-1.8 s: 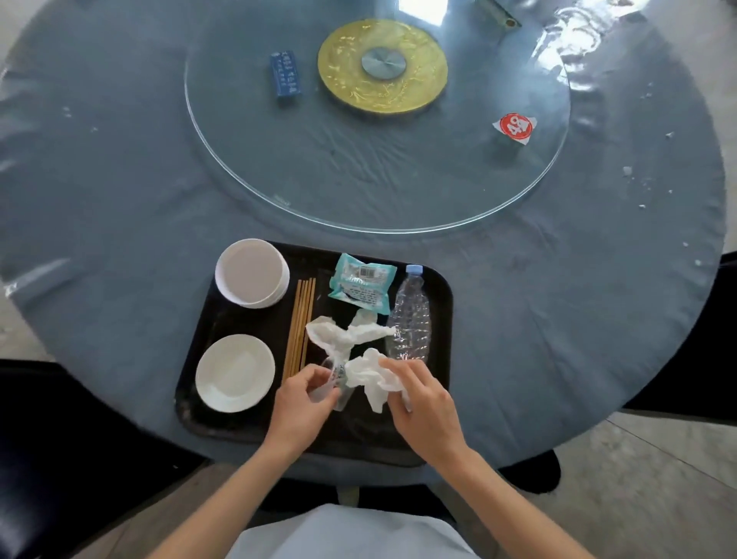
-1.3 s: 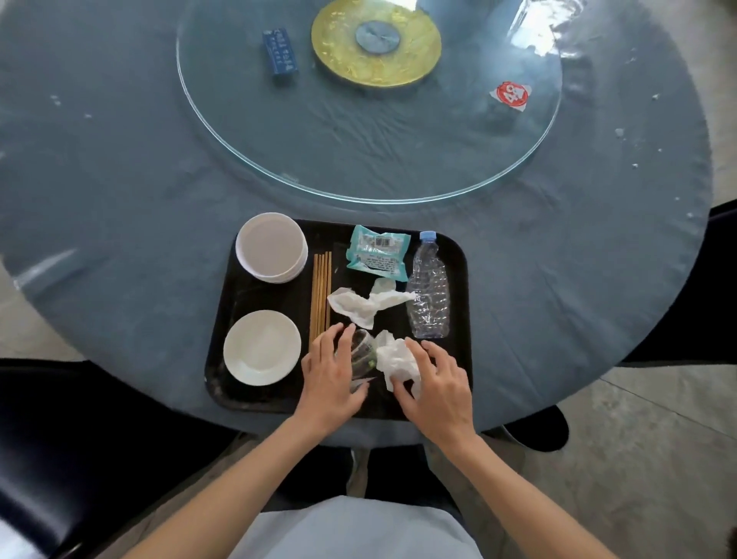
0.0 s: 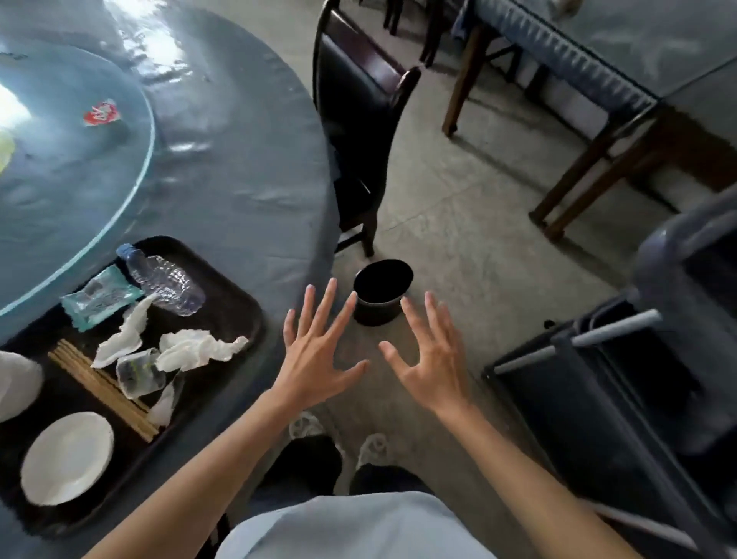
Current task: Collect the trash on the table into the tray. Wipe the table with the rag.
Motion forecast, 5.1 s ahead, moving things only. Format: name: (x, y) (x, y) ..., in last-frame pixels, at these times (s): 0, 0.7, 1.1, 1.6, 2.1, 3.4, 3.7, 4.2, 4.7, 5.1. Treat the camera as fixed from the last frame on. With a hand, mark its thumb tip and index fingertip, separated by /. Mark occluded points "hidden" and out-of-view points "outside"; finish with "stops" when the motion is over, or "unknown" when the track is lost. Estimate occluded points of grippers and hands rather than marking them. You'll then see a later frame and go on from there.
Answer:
left hand: (369, 363)/(353, 295) (650, 495)/(682, 431) outside outside outside outside outside unknown
right hand: (384, 344)/(406, 299) (684, 524)/outside outside outside outside outside outside outside outside outside

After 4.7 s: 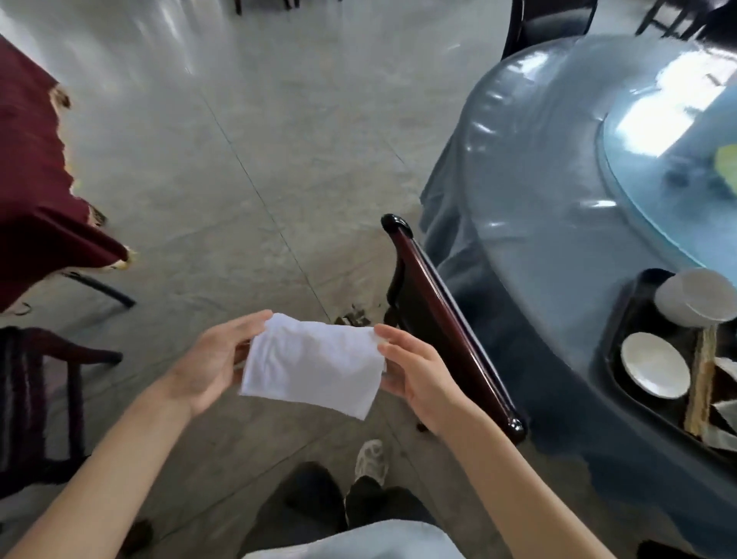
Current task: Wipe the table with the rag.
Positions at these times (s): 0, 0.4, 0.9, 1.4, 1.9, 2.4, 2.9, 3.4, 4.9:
white rag: (314, 364) (286, 242) (351, 129) (503, 88) (514, 154) (514, 155) (515, 156) (528, 118) (591, 62)
left hand: (276, 322)/(287, 324) (251, 215)/(253, 203) (332, 99)/(341, 95) (489, 58)/(507, 51) (498, 125)/(511, 132) (510, 166)/(519, 145) (506, 169)/(514, 145) (523, 110)/(533, 103) (595, 45)/(604, 41)
right hand: (380, 347)/(374, 332) (332, 228)/(332, 218) (385, 124)/(398, 120) (522, 98)/(550, 84) (499, 163)/(526, 169) (507, 159)/(530, 148) (505, 156)/(525, 144) (522, 114)/(540, 107) (590, 53)/(611, 53)

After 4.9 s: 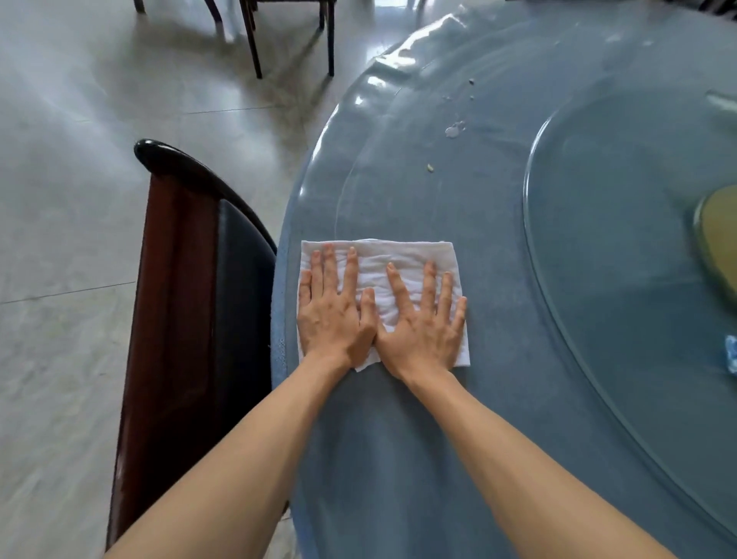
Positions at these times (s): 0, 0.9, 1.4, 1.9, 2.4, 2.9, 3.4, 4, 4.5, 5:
white rag: (382, 302) (393, 190) (416, 140) (446, 98) (474, 75) (518, 58) (540, 46) (550, 34) (549, 36) (561, 35)
left hand: (364, 290)/(346, 247) (381, 165)/(386, 140) (409, 114)/(418, 92) (443, 74)/(452, 55) (473, 55)/(482, 39) (519, 35)/(528, 22) (542, 24)/(552, 13) (552, 23)/(562, 13) (549, 23)/(563, 10) (562, 20)/(576, 10)
right hand: (371, 303)/(396, 263) (383, 183)/(421, 168) (411, 132)/(446, 120) (443, 92)/(476, 86) (472, 63)/(504, 66) (517, 51)/(546, 48) (539, 43)/(569, 36) (552, 24)/(579, 29) (550, 20)/(577, 34) (564, 21)/(592, 35)

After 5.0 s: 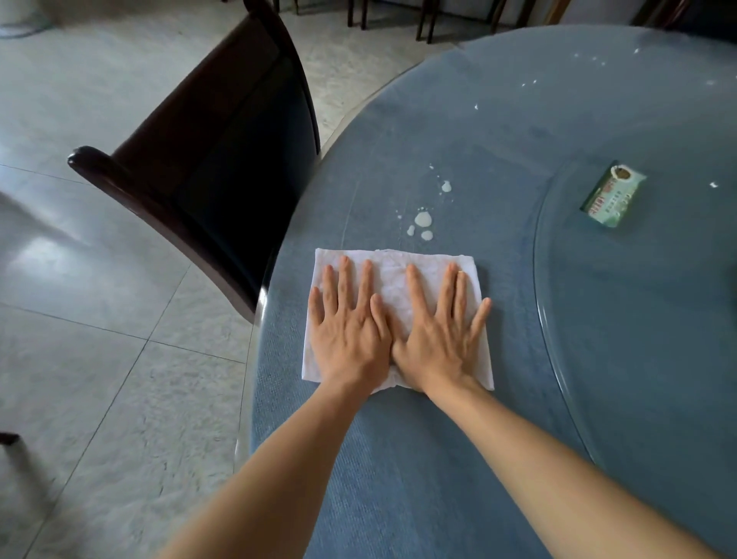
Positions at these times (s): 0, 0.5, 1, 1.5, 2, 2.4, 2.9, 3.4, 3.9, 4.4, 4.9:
white rag: (396, 317) (395, 269) (400, 229) (409, 184) (423, 150) (441, 136) (468, 116) (493, 97) (514, 87) (546, 79) (577, 70)
left hand: (370, 297)/(360, 259) (377, 248)/(369, 213) (385, 206)/(381, 176) (399, 158)/(398, 135) (416, 125)/(420, 103) (438, 110)/(445, 90) (470, 91)/(480, 72) (499, 74)/(508, 58) (524, 64)/(537, 49) (558, 54)/(575, 42) (593, 47)/(611, 37)
right hand: (388, 310)/(415, 266) (393, 256)/(420, 226) (399, 214)/(427, 193) (411, 169)/(439, 156) (426, 131)/(458, 128) (448, 125)/(477, 112) (477, 105)/(506, 94) (503, 83)/(531, 80) (526, 72)/(554, 72) (559, 65)/(588, 66) (592, 56)/(622, 58)

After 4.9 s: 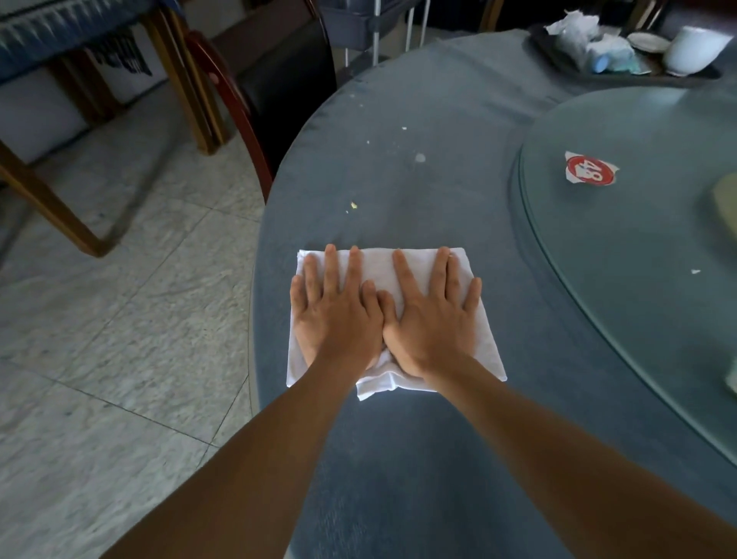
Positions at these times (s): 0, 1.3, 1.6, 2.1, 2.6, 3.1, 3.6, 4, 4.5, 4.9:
white rag: (391, 317) (388, 195) (391, 165) (391, 139) (397, 117) (415, 103) (440, 88) (454, 81) (477, 75) (486, 74)
left hand: (366, 281)/(348, 243) (375, 161)/(370, 136) (380, 134)/(375, 111) (382, 111)/(377, 90) (396, 94)/(399, 75) (416, 79)/(425, 68) (444, 61)/(456, 55) (461, 58)/(474, 52) (486, 49)/(501, 50) (496, 57)/(510, 52)
right hand: (383, 290)/(401, 249) (390, 171)/(409, 148) (393, 143)/(410, 121) (393, 115)/(409, 100) (405, 94)/(425, 85) (427, 86)/(447, 77) (453, 75)/(475, 66) (468, 67)/(492, 60) (492, 65)/(514, 60) (501, 61)/(523, 59)

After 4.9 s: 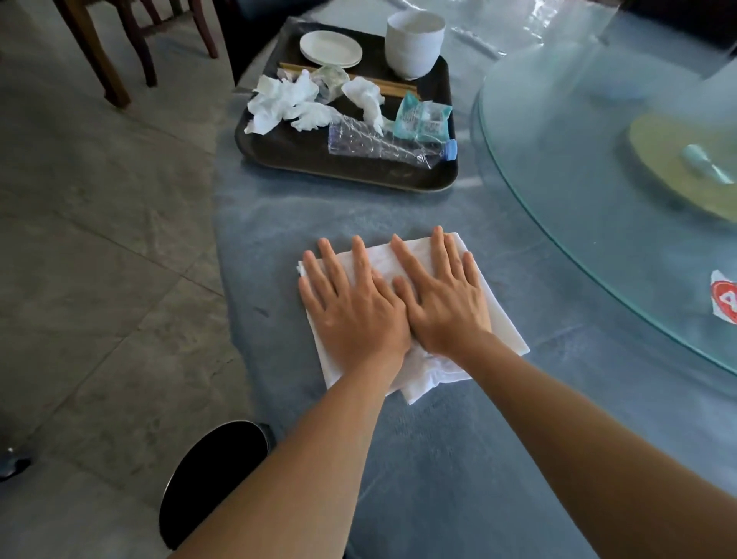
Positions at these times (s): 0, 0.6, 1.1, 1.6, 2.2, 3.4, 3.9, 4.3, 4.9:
white rag: (407, 313) (407, 307) (410, 304) (406, 295) (412, 301) (531, 136) (670, 99) (611, 204) (562, 202)
left hand: (372, 276)/(352, 241) (382, 277)/(362, 241) (386, 280)/(365, 246) (366, 309)/(378, 247) (413, 232)/(420, 212) (489, 84)/(515, 119) outside (602, 136)/(624, 102) (583, 135)/(578, 154)
right hand: (400, 279)/(399, 237) (400, 273)/(404, 234) (402, 276)/(417, 229) (405, 274)/(417, 234) (484, 308)/(503, 298) outside outside/(673, 253) (676, 272)/(695, 259) (551, 204)/(566, 203)

